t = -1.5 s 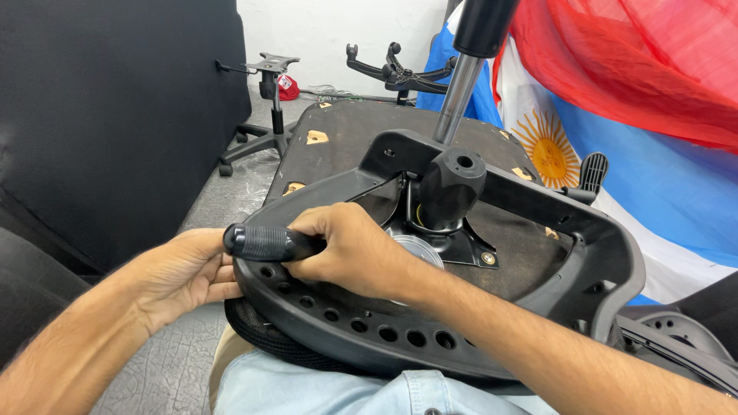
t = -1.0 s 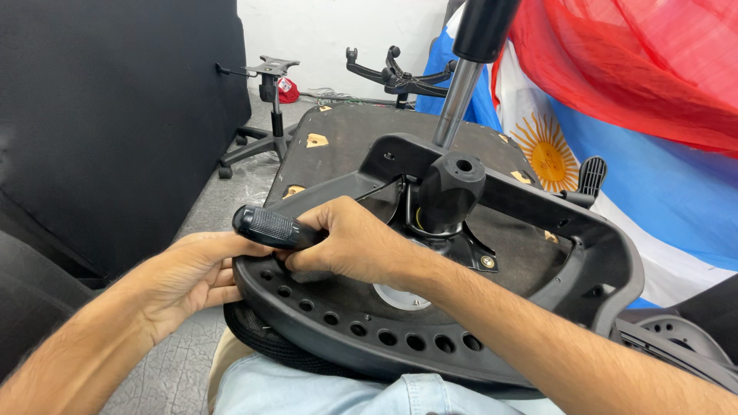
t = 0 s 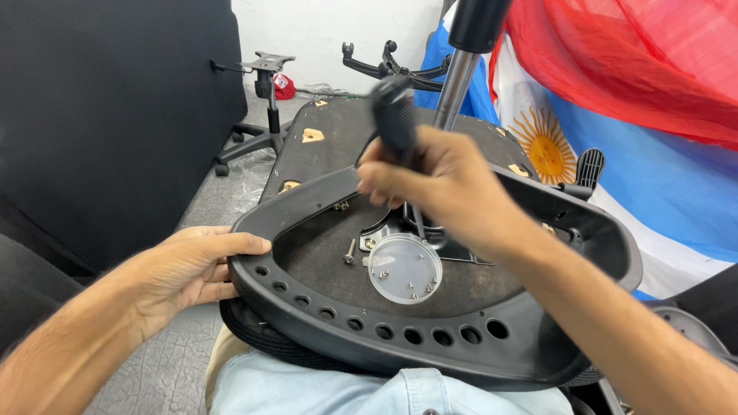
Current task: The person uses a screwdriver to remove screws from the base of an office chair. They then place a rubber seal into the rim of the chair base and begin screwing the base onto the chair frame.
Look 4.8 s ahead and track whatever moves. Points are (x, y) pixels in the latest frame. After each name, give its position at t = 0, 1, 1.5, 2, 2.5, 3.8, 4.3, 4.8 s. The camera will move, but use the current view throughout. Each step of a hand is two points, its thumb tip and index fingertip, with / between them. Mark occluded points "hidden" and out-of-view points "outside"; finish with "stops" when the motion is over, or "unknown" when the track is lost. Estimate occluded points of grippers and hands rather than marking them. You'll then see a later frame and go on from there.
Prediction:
black-handled screwdriver: (398, 136) (468, 185) (514, 233) (558, 220) (557, 212) (330, 109) (295, 112) (284, 107)
left hand: (266, 239)/(265, 253) (269, 245)/(266, 252) (269, 240)/(262, 245) (419, 250)/(416, 231) (407, 249)/(416, 240) (253, 238)/(258, 247) stops
right hand: (366, 177)/(366, 174) (422, 216)/(410, 214) (451, 232)/(434, 238) (492, 210)/(471, 223) (504, 200)/(487, 218) (300, 152)/(300, 137) (272, 158)/(275, 138) (255, 153)/(268, 121)

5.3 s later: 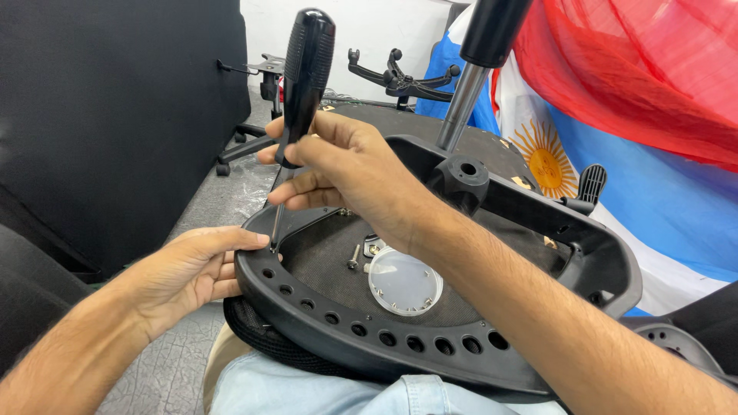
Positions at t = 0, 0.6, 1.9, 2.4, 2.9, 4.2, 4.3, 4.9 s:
black-handled screwdriver: (300, 112) (298, 111) (303, 111) (295, 111) (313, 113) (322, 114) (331, 118) (323, 119)
right hand: (282, 145)/(274, 137) (286, 156)/(275, 133) (266, 159)/(270, 140) (271, 155)/(297, 156) (300, 150)/(290, 140) (289, 148)/(298, 135) (309, 146)/(305, 130) (291, 159)/(310, 148)

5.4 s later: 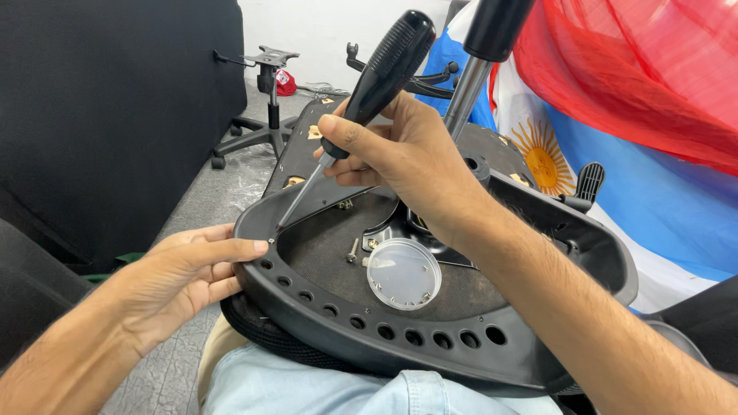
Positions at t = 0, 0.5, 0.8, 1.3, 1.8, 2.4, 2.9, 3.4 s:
black-handled screwdriver: (367, 104) (337, 112) (329, 108) (336, 108) (346, 114) (323, 103) (309, 99) (317, 102)
right hand: (329, 123)/(333, 126) (301, 140)/(310, 135) (294, 139)/(303, 133) (305, 133)/(308, 134) (314, 127)/(315, 138) (304, 130)/(295, 116) (283, 137)/(307, 131) (306, 139)/(293, 117)

